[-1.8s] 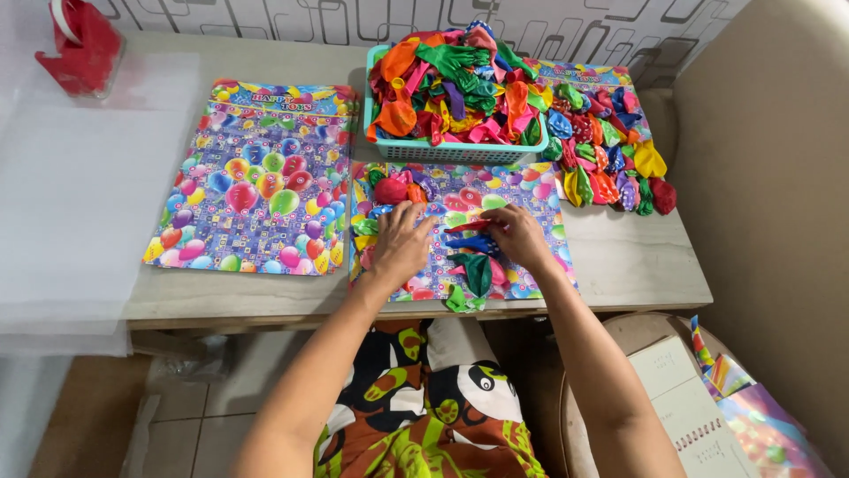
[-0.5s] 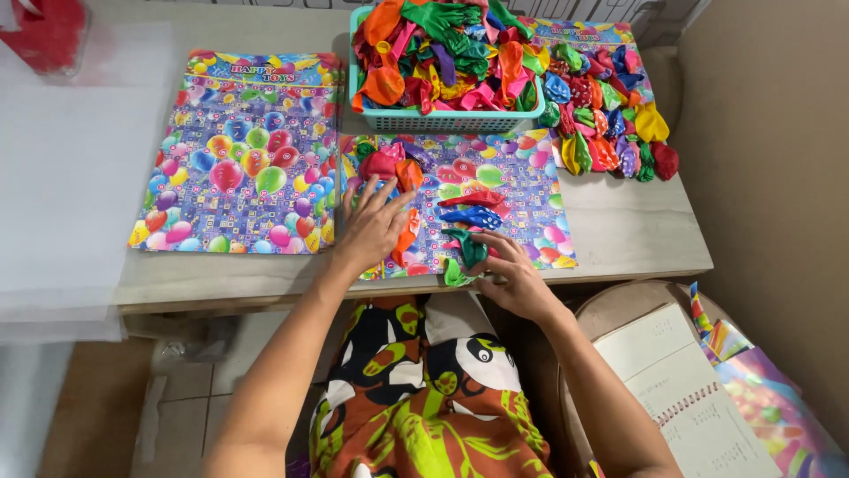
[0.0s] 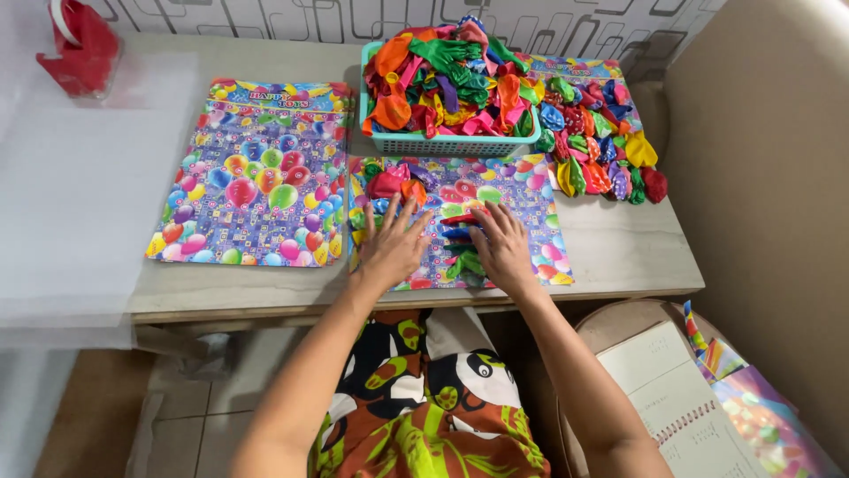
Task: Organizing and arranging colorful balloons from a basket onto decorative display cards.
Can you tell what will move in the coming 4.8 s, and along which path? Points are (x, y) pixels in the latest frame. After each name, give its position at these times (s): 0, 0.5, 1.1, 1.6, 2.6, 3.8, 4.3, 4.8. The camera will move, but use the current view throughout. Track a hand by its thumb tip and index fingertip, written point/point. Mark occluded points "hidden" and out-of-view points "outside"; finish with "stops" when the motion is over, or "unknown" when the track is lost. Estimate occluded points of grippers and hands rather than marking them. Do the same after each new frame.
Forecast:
pink balloon: (486, 123) (486, 123) (486, 123) (479, 119) (478, 152) (459, 212) (450, 220) hidden
left hand: (428, 237)/(432, 218) (436, 208)/(432, 188) (415, 171)/(421, 159) (413, 178)/(419, 168) (425, 195)/(420, 194) (437, 176)/(433, 161) (435, 156)/(435, 160) (436, 155)/(436, 159)
right hand: (471, 230)/(471, 211) (460, 216)/(464, 196) (499, 149)/(497, 141) (479, 127)/(482, 108) (486, 149)/(480, 155) (450, 216)/(456, 215) (448, 225)/(454, 218) (446, 217)/(453, 215)

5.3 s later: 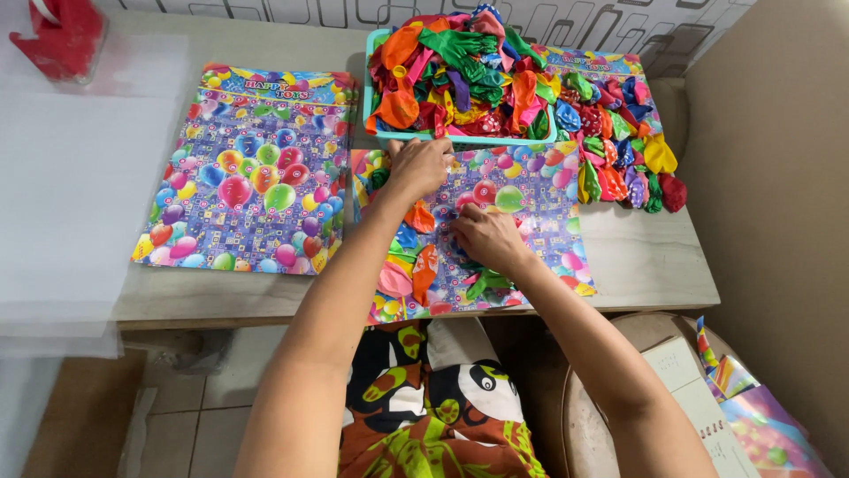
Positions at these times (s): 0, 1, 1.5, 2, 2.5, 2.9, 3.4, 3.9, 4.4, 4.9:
pink balloon: hidden hidden (468, 226) (467, 223) (470, 222) (469, 224) (469, 229) (470, 225) (488, 229) (488, 229)
left hand: (451, 157)/(450, 161) (455, 158)/(453, 165) (456, 156)/(454, 164) (455, 157)/(453, 165) (456, 156)/(455, 163) (459, 157)/(457, 165) (460, 157)/(455, 164) (453, 155)/(453, 162) (455, 187)/(463, 164) (439, 228)/(444, 208)
right hand: (454, 233)/(456, 228) (459, 223)/(463, 223) (458, 223)/(465, 220) (460, 220)/(467, 218) (461, 221)/(467, 216) (462, 221)/(465, 213) (455, 225)/(458, 222) (464, 234)/(456, 215) (505, 212)/(499, 201) (495, 231)/(494, 212)

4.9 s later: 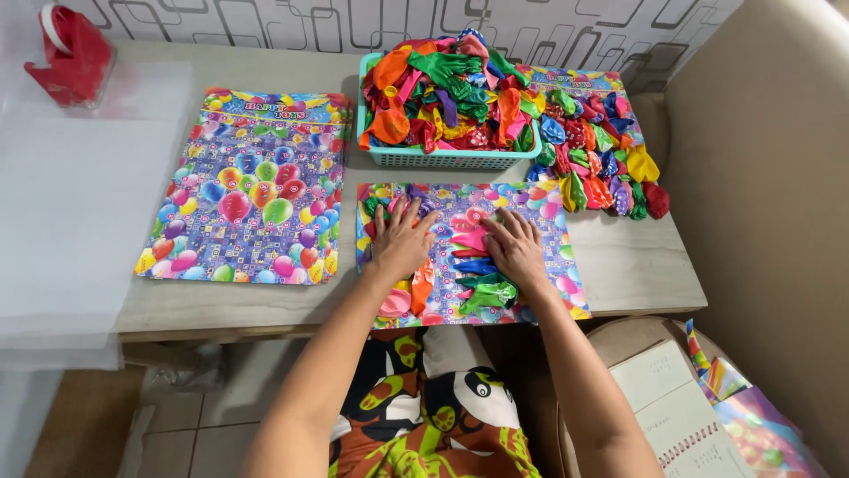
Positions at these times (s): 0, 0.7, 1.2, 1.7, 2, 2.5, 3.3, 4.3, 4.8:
orange balloon: (509, 108) (509, 108) (509, 108) (509, 108) (509, 108) (509, 108) (509, 108) (517, 146) (498, 247)
left hand: (430, 236)/(435, 218) (413, 232)/(425, 217) (410, 230)/(424, 216) (409, 230)/(425, 216) (410, 230)/(426, 216) (410, 230)/(426, 215) (425, 178)/(440, 166) (450, 219)/(445, 178) (445, 203)/(447, 177)
right hand: (485, 239)/(484, 221) (533, 218)/(522, 208) (535, 218)/(522, 211) (539, 217)/(526, 211) (539, 216)/(526, 210) (537, 217)/(524, 211) (523, 138)/(524, 129) (517, 122)/(516, 116) (469, 218)/(470, 215)

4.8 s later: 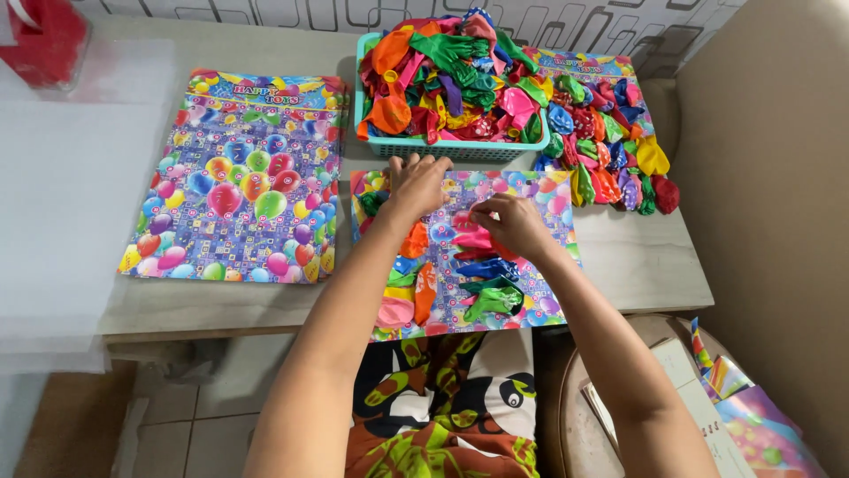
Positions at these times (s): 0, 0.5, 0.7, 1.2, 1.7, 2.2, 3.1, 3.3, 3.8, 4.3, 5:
orange balloon: (503, 247) hidden hidden hidden hidden (464, 233) (476, 224) (490, 209) stops
crimson balloon: hidden hidden hidden hidden hidden hidden hidden hidden hidden (525, 120) (524, 91)
left hand: (447, 198)/(449, 170) (451, 178)/(455, 174) (450, 181)/(454, 177) (450, 180)/(454, 177) (451, 180)/(456, 176) (449, 181)/(455, 177) (454, 220)/(453, 199) (452, 222)/(452, 200) (438, 216)/(450, 197) (445, 153)/(464, 141) (445, 143)/(462, 134)
right hand: (473, 216)/(473, 212) (451, 229)/(456, 226) (450, 233)/(453, 229) (454, 235)/(453, 230) (453, 229)/(453, 220) (459, 230)/(457, 219) (489, 216)/(491, 199) (490, 220)/(491, 200) (491, 216)/(501, 188) (519, 134)/(507, 117) (534, 70)/(529, 62)

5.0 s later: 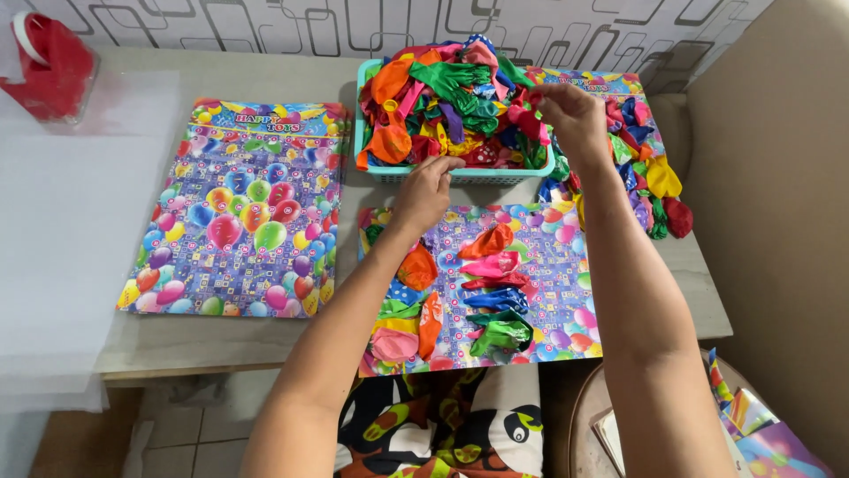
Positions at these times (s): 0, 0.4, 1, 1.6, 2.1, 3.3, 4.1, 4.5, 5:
crimson balloon: (527, 121) (544, 116) (504, 225) (462, 259) hidden (459, 266) (463, 265) (473, 256) (477, 250)
left hand: (446, 174)/(463, 164) (448, 186)/(463, 177) (456, 232)/(451, 195) (454, 211)/(457, 203) (454, 211)/(459, 204) (454, 212)/(459, 205) (457, 211)/(461, 205) (451, 211)/(458, 204) (452, 242)/(457, 224)
right hand: (536, 100)/(531, 92) (554, 88)/(549, 79) (489, 213)/(487, 206) (460, 246)/(466, 245) (453, 247)/(460, 242) (462, 248)/(457, 243) (463, 250)/(458, 241) (491, 241)/(482, 229) (488, 255)/(490, 245)

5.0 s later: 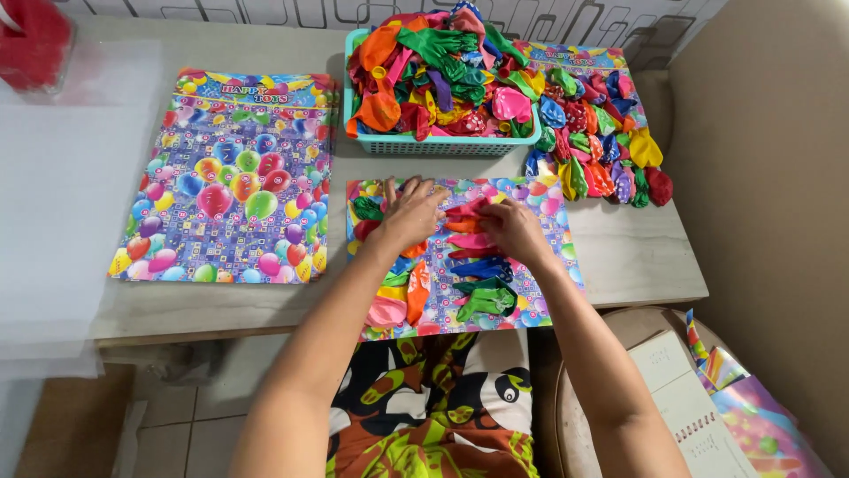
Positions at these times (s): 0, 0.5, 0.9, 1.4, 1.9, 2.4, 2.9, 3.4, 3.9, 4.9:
yellow balloon: (532, 82) (532, 82) (532, 82) (521, 78) (508, 73) (501, 170) (473, 223) hidden hidden (460, 206)
left hand: (443, 212)/(448, 195) (438, 212)/(445, 191) (443, 164)/(459, 145) (441, 156)/(459, 141) (454, 151)/(466, 139) (440, 192)/(440, 170) (431, 196)/(437, 174) (437, 183)/(443, 177) (442, 182)/(450, 175) (435, 187)/(444, 182)
right hand: (478, 224)/(480, 214) (485, 223)/(485, 208) (515, 120)/(506, 122) (505, 85)/(512, 87) (541, 25)/(546, 37) (474, 149)/(480, 155) (457, 197)/(456, 192) (450, 210)/(448, 207) (450, 199)/(460, 201) (448, 210)/(449, 196)

